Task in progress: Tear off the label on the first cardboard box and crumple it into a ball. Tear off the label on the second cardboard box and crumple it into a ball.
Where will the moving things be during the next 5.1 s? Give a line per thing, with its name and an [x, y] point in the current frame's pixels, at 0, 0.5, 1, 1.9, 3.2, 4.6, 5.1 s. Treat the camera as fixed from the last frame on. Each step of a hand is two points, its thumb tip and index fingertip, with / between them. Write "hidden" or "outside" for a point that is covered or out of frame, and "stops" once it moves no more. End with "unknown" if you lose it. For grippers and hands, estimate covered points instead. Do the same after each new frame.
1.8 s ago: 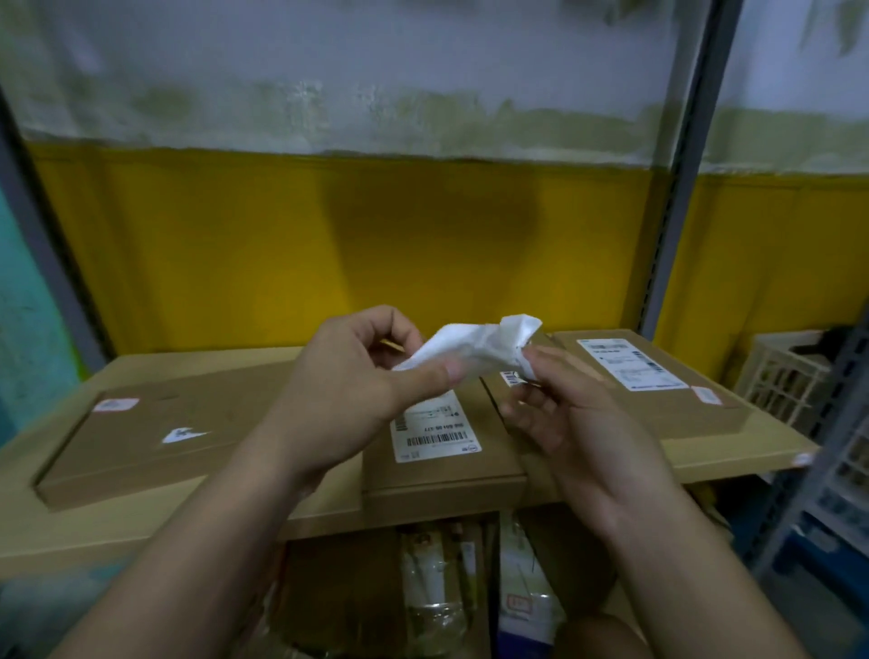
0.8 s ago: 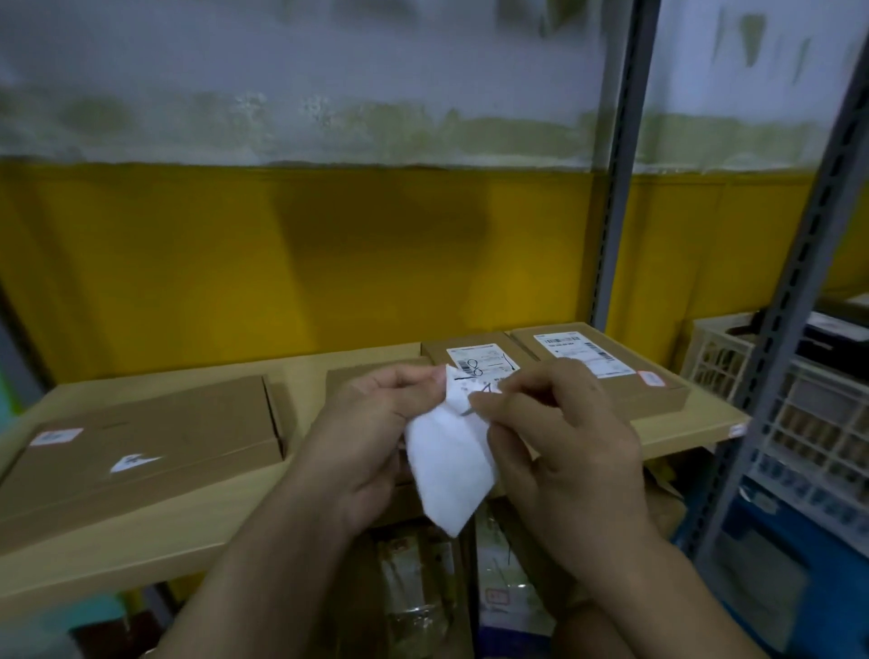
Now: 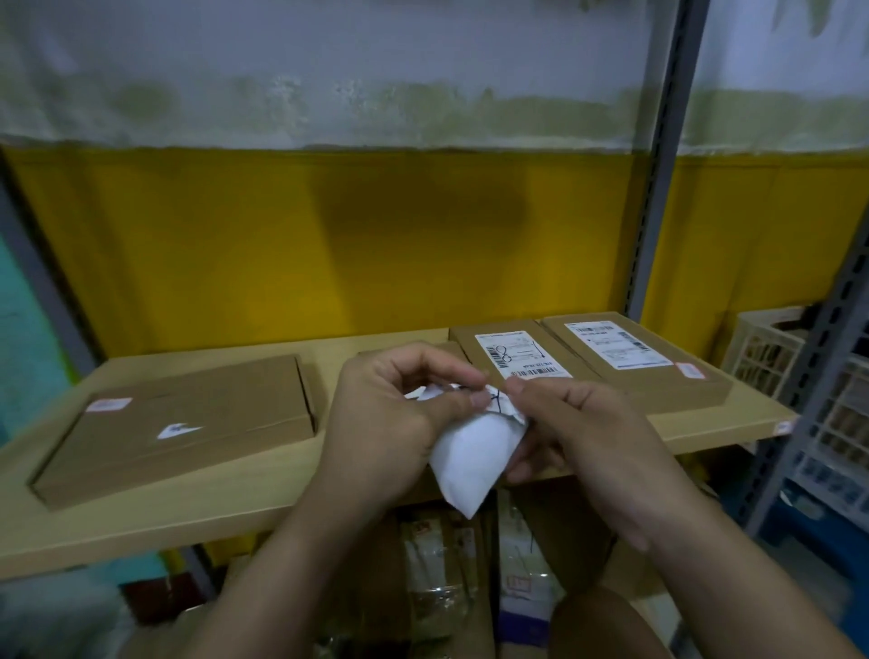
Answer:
white paper shipping label: [471, 442] [479, 440] [485, 389] [769, 559] hidden hidden hidden
left hand: [490, 400]/[484, 385] [494, 399]/[499, 391] [491, 391]/[504, 363] [765, 570]/[779, 568] outside/[799, 599] [228, 409]/[212, 370] [224, 416]/[215, 383]
right hand: [500, 384]/[481, 418] [507, 385]/[486, 379] [521, 357]/[497, 377] [841, 580]/[793, 534] outside [231, 381]/[236, 365] [237, 367]/[237, 340]

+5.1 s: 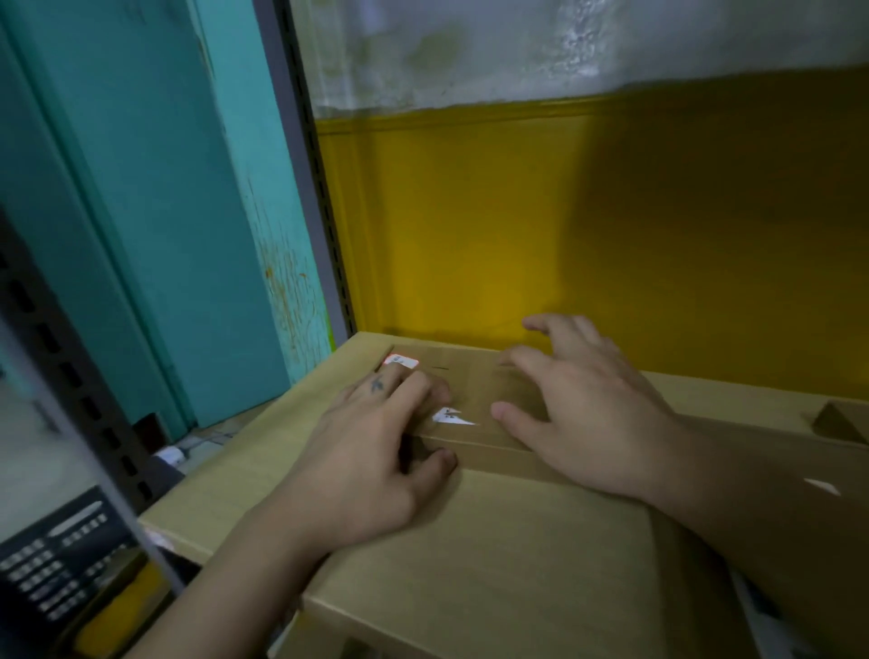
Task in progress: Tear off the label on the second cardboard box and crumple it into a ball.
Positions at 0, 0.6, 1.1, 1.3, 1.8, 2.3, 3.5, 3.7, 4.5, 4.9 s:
left hand: [457, 460]/[453, 410] [464, 459]/[453, 411] [467, 450]/[448, 413] [463, 457]/[445, 414] [448, 434]/[428, 365] [476, 448]/[445, 375] [481, 452]/[445, 380] [480, 450]/[444, 379] [483, 452]/[444, 383] [487, 459]/[446, 383]
right hand: [484, 398]/[486, 354] [474, 394]/[453, 366] [473, 395]/[445, 371] [475, 394]/[445, 372] [478, 395]/[442, 377] [485, 411]/[445, 407] [480, 409]/[450, 408] [474, 415]/[451, 417] [477, 414]/[452, 417] [489, 422]/[475, 432]

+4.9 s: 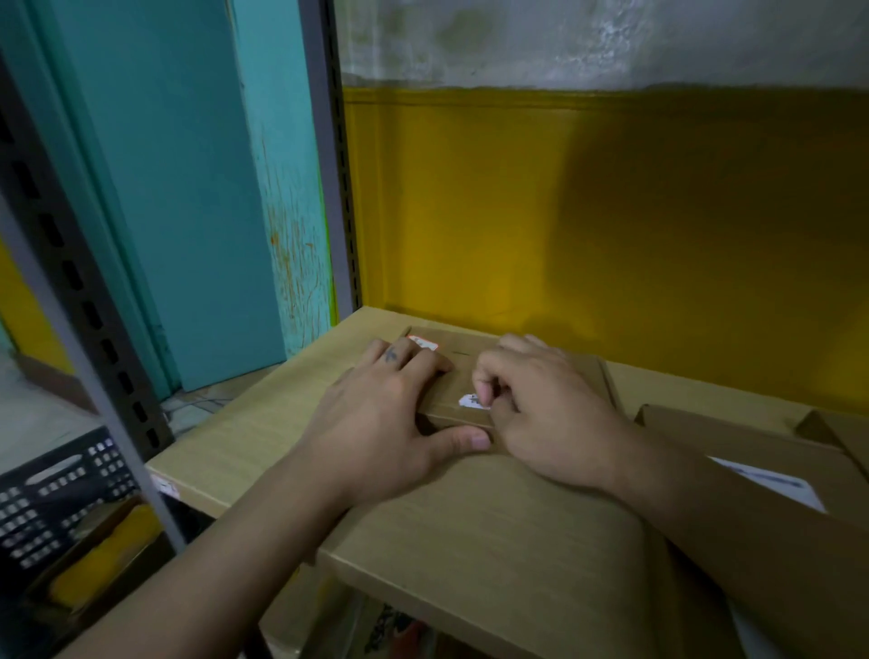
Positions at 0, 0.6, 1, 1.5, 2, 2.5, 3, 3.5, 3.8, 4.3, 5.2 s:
left hand: [495, 436]/[455, 362] [494, 438]/[457, 362] [495, 437]/[458, 358] [493, 437]/[455, 360] [493, 436]/[456, 357] [493, 436]/[456, 359] [495, 435]/[459, 359] [492, 433]/[457, 368] [492, 433]/[454, 371] [495, 432]/[469, 358] [506, 440]/[478, 395]
right hand: [498, 401]/[483, 410] [482, 379]/[467, 401] [498, 361]/[479, 384] [488, 376]/[470, 400] [505, 374]/[474, 388] [485, 378]/[471, 402] [478, 387]/[469, 392] [465, 381]/[476, 393] [468, 383]/[476, 388] [502, 348]/[485, 350] [502, 355]/[498, 346]

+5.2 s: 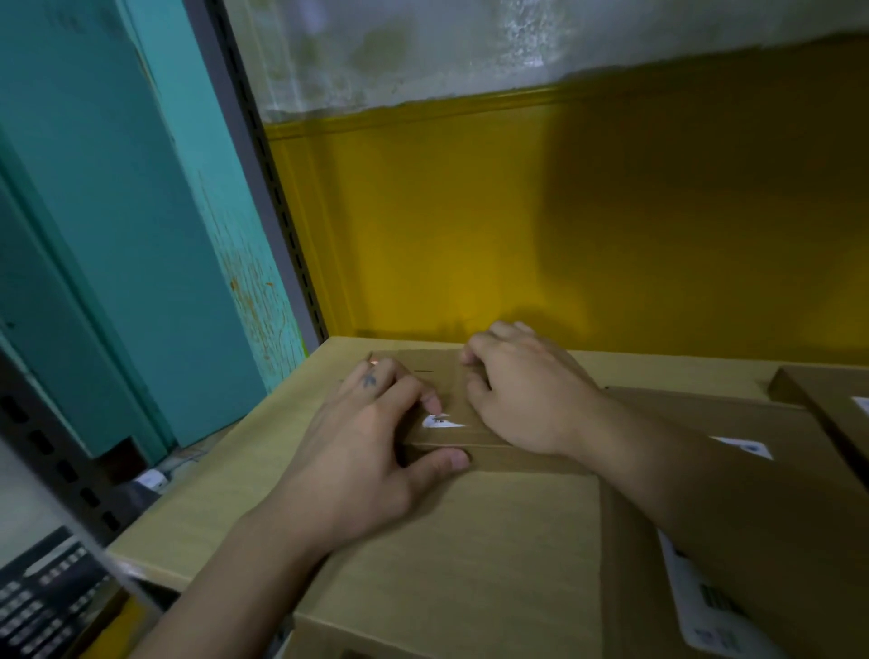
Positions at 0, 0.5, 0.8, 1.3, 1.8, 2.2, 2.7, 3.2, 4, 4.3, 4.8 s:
left hand: [472, 457]/[442, 413] [492, 480]/[428, 410] [483, 471]/[430, 420] [483, 473]/[429, 421] [485, 470]/[435, 419] [488, 465]/[436, 416] [488, 460]/[440, 416] [488, 471]/[432, 408] [490, 464]/[448, 409] [487, 465]/[447, 410] [491, 457]/[447, 410]
right hand: [463, 367]/[460, 358] [465, 368]/[454, 358] [465, 371]/[457, 360] [472, 364]/[448, 361] [474, 367]/[448, 358] [467, 367]/[438, 358] stops

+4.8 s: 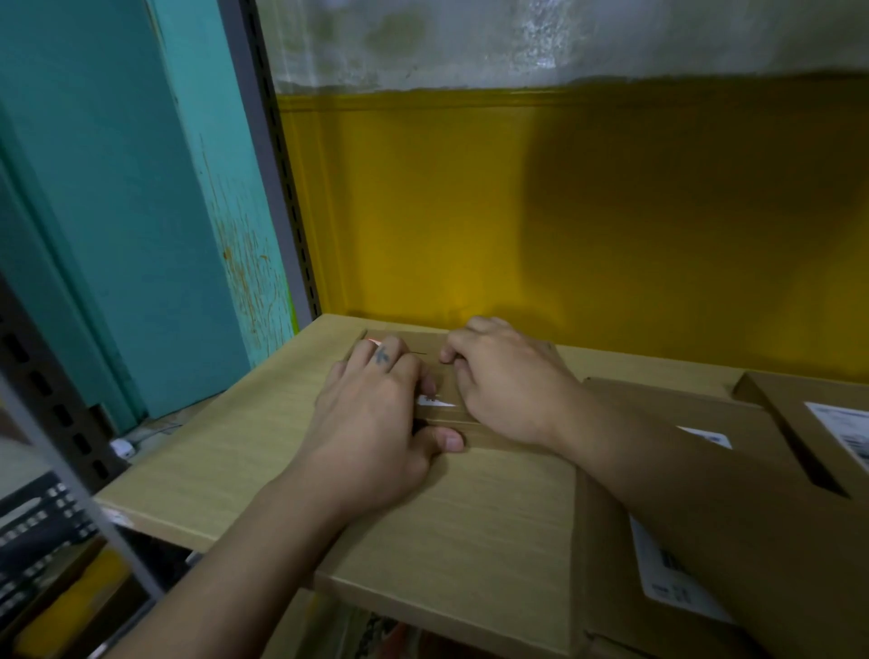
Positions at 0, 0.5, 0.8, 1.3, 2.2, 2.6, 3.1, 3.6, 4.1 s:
left hand: [476, 434]/[438, 388] [471, 439]/[437, 376] [470, 439]/[441, 385] [470, 439]/[440, 388] [470, 441]/[429, 395] [475, 434]/[428, 394] [471, 443]/[425, 397] [472, 438]/[418, 388] [450, 409]/[435, 407]

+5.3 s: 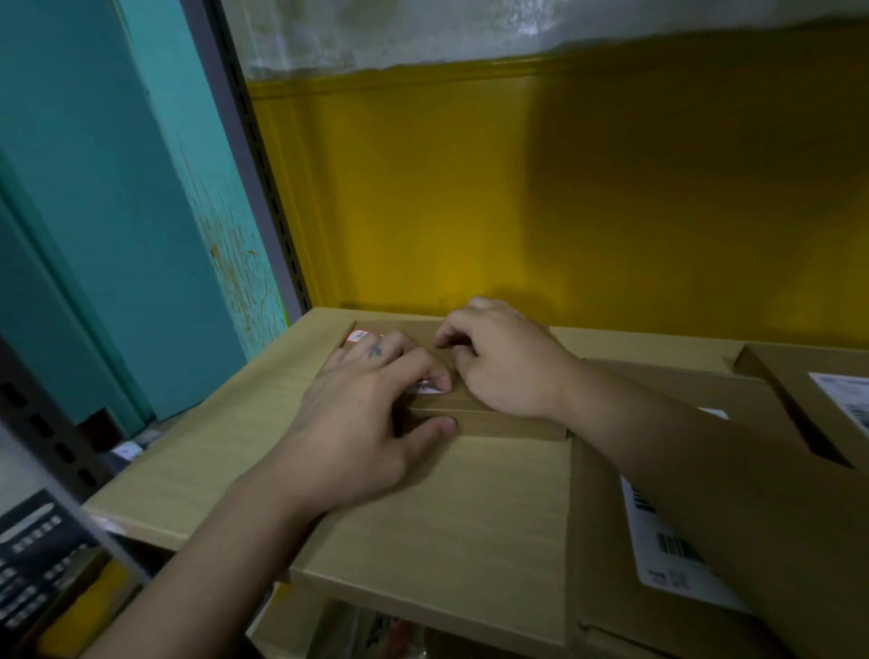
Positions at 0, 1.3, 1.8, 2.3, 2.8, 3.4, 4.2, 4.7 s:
left hand: [458, 421]/[449, 387] [472, 431]/[446, 379] [472, 430]/[436, 393] [471, 430]/[428, 399] [464, 423]/[441, 367] [401, 380]/[412, 380] [417, 390]/[408, 391] [418, 404]/[409, 359]
right hand: [454, 342]/[427, 337] [450, 343]/[429, 340] [450, 343]/[425, 335] [448, 342]/[426, 337] [448, 342]/[426, 337] [448, 341]/[425, 338] [445, 339]/[423, 338] [421, 367]/[425, 373]

